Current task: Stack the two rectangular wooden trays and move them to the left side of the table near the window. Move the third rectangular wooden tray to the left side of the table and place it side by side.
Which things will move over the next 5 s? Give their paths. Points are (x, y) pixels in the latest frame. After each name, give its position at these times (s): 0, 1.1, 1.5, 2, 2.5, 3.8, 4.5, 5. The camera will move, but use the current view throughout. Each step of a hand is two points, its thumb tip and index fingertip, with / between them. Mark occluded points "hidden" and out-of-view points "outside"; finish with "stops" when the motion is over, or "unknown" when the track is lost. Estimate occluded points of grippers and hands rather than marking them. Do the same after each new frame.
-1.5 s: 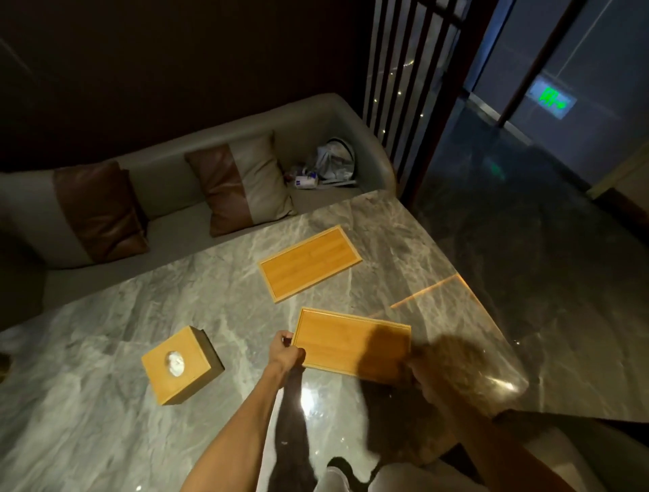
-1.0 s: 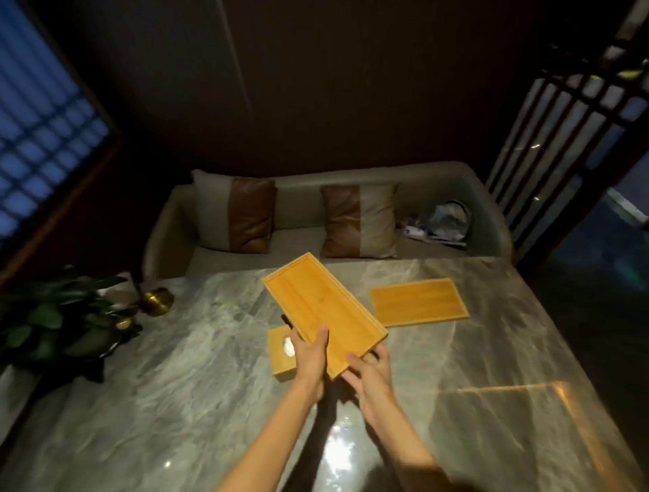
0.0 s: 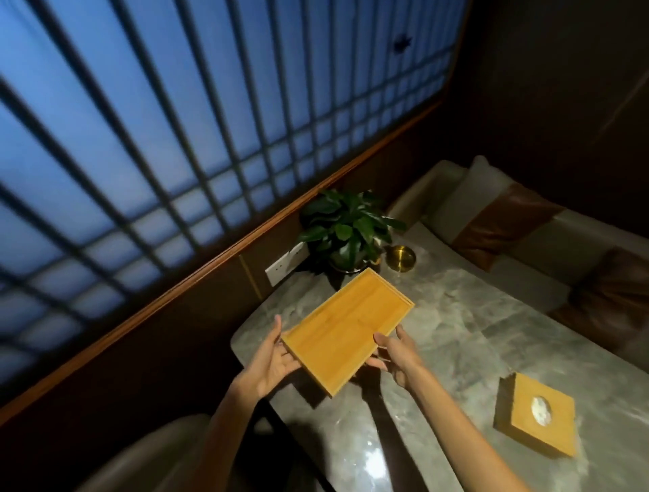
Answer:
rectangular wooden tray: (348, 329) (299, 305) (294, 297) stops
left hand: (282, 318)/(305, 332) (258, 319)/(265, 325) (255, 317)/(258, 317) (272, 334)/(276, 313) (276, 315)/(279, 308) outside outside outside
right hand: (374, 338)/(379, 321) (322, 296)/(326, 291) (315, 287)/(325, 280) (294, 319)/(313, 297) (295, 308)/(309, 301) outside outside outside

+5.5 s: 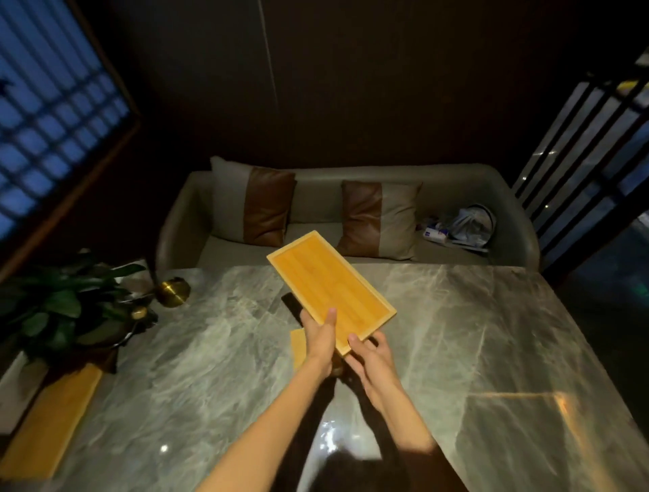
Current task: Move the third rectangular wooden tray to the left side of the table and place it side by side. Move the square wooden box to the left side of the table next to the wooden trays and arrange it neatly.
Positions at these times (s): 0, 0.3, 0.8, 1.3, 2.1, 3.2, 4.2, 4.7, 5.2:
rectangular wooden tray: (330, 289) (229, 318) (139, 399) (119, 428) (108, 413) (108, 409) (115, 407) stops
square wooden tissue box: (301, 350) (301, 350) (301, 350) (301, 350) (301, 350) (301, 350) (301, 350) (318, 352) (324, 370)
left hand: (335, 309)/(320, 307) (215, 331)/(213, 320) (68, 429)/(105, 411) (71, 479)/(78, 487) (56, 469)/(62, 489) (59, 465)/(59, 476) (201, 375)/(203, 383) (289, 363)/(288, 375) (317, 367)/(310, 374)
right hand: (349, 340)/(354, 329) (301, 333)/(325, 316) (176, 371)/(178, 359) (155, 418)/(158, 401) (146, 396)/(154, 389) (134, 400)/(144, 391) (261, 386)/(269, 373) (329, 343)/(344, 326) (325, 357)/(335, 347)

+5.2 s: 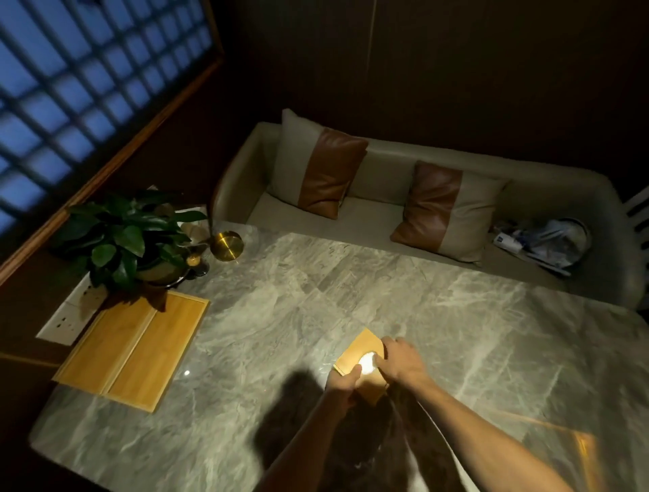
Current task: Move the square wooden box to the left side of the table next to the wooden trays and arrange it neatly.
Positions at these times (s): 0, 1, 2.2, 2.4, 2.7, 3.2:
square wooden tissue box: (365, 365) (130, 389) (73, 419) (66, 409) (66, 408) (71, 408)
left hand: (366, 368)/(354, 369) (77, 411)/(63, 408) outside outside outside (5, 460)/(4, 428)
right hand: (375, 357)/(385, 347) (91, 390)/(116, 378) (24, 411)/(26, 421) (24, 396)/(15, 412) (27, 401)/(13, 416) (32, 454)/(27, 412)

